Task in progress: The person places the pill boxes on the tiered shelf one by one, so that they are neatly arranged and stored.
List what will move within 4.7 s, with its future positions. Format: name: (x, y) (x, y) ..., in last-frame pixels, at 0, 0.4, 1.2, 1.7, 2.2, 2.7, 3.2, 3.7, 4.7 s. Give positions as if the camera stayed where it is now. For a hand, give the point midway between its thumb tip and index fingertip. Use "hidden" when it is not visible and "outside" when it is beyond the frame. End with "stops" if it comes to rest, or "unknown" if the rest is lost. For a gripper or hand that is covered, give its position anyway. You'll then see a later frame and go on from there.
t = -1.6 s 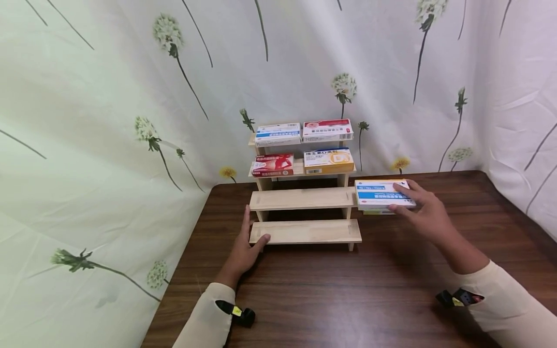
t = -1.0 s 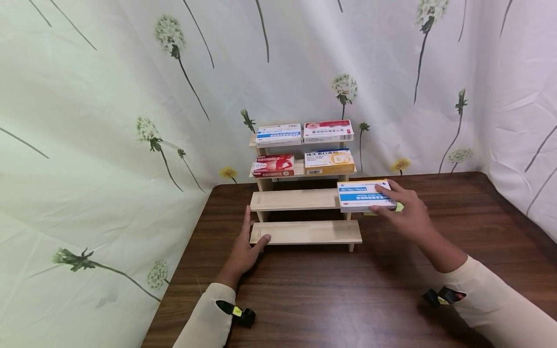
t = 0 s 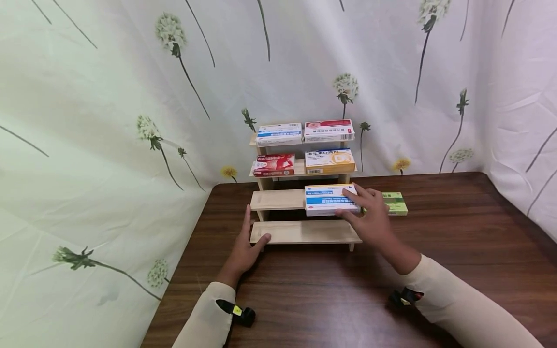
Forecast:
white and blue pill box: (332, 199) (315, 203) (287, 200) (276, 199) stops
right hand: (328, 201) (311, 204) (282, 204) (273, 202) (269, 200) (270, 200) (270, 200) (271, 201) (292, 207)

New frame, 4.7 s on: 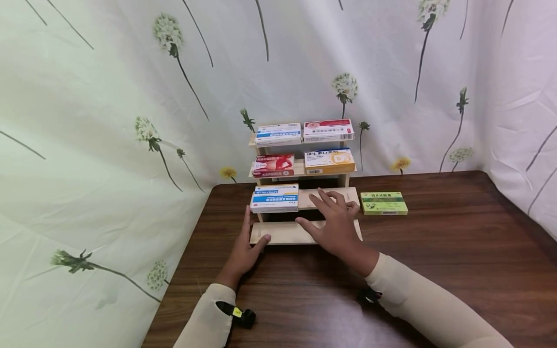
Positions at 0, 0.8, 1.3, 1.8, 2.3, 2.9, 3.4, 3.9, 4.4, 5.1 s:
right hand: (292, 208) (322, 208) (346, 202) (365, 196) (377, 196) (383, 194) (384, 200) (383, 203) stops

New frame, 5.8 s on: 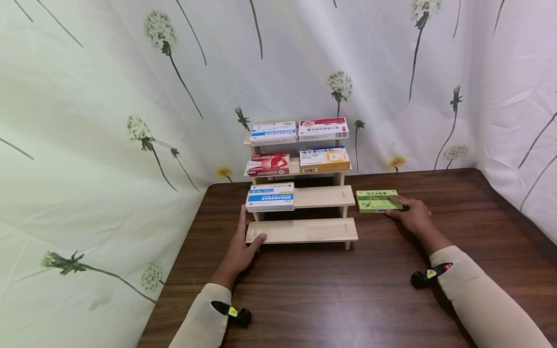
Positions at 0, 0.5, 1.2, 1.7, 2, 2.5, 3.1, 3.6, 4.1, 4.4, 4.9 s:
green pill box: (379, 200) (380, 200) (381, 198) (383, 194) (385, 190) (384, 186) (385, 182) (385, 183) (381, 189) (377, 192) (363, 196)
right hand: (376, 203) (377, 201) (380, 198) (382, 196) (384, 193) (383, 189) (385, 186) (386, 187) (383, 193) (379, 197) (366, 201)

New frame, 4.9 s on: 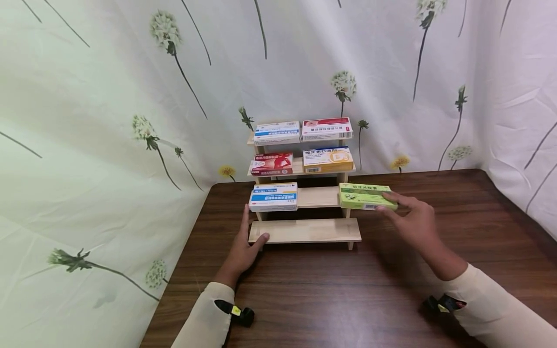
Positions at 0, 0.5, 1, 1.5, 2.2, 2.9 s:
green pill box: (366, 196) (352, 197) (341, 195) (337, 194) (332, 193) (331, 193)
right hand: (369, 201) (355, 201) (344, 199) (338, 198) (333, 198) (331, 199)

